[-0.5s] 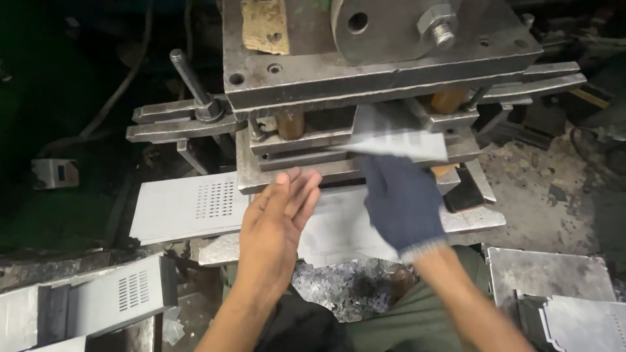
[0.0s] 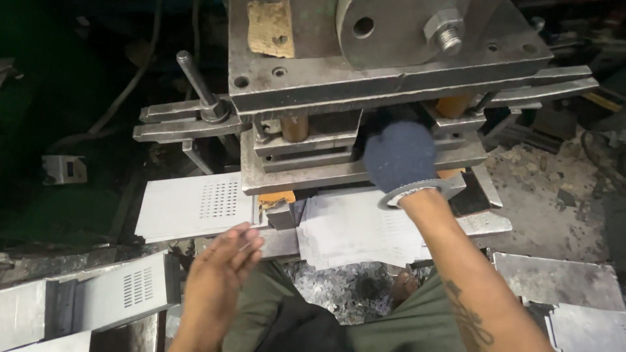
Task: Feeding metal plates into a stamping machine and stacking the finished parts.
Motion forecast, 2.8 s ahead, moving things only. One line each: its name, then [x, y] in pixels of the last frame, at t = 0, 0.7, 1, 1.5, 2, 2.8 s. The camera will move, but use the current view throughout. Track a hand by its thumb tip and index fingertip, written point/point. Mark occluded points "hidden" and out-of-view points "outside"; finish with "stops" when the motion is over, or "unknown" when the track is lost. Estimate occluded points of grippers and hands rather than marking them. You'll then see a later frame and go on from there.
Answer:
slotted metal plate: [386, 125] [376, 137] [379, 128] [368, 227] stops
slotted metal plate: [196, 206] [193, 206] [174, 210] [235, 230] [391, 126] [383, 129]
left hand: [232, 236]/[249, 231] [132, 229]/[137, 232] [107, 237]/[111, 237] [144, 256]/[160, 248] [301, 184]/[316, 180] [142, 227]/[120, 232]
right hand: [381, 137]/[389, 149] [380, 143]/[378, 148] [377, 154]/[372, 155] [398, 256]/[384, 258] [374, 138]/[380, 147] [374, 138]/[380, 146]

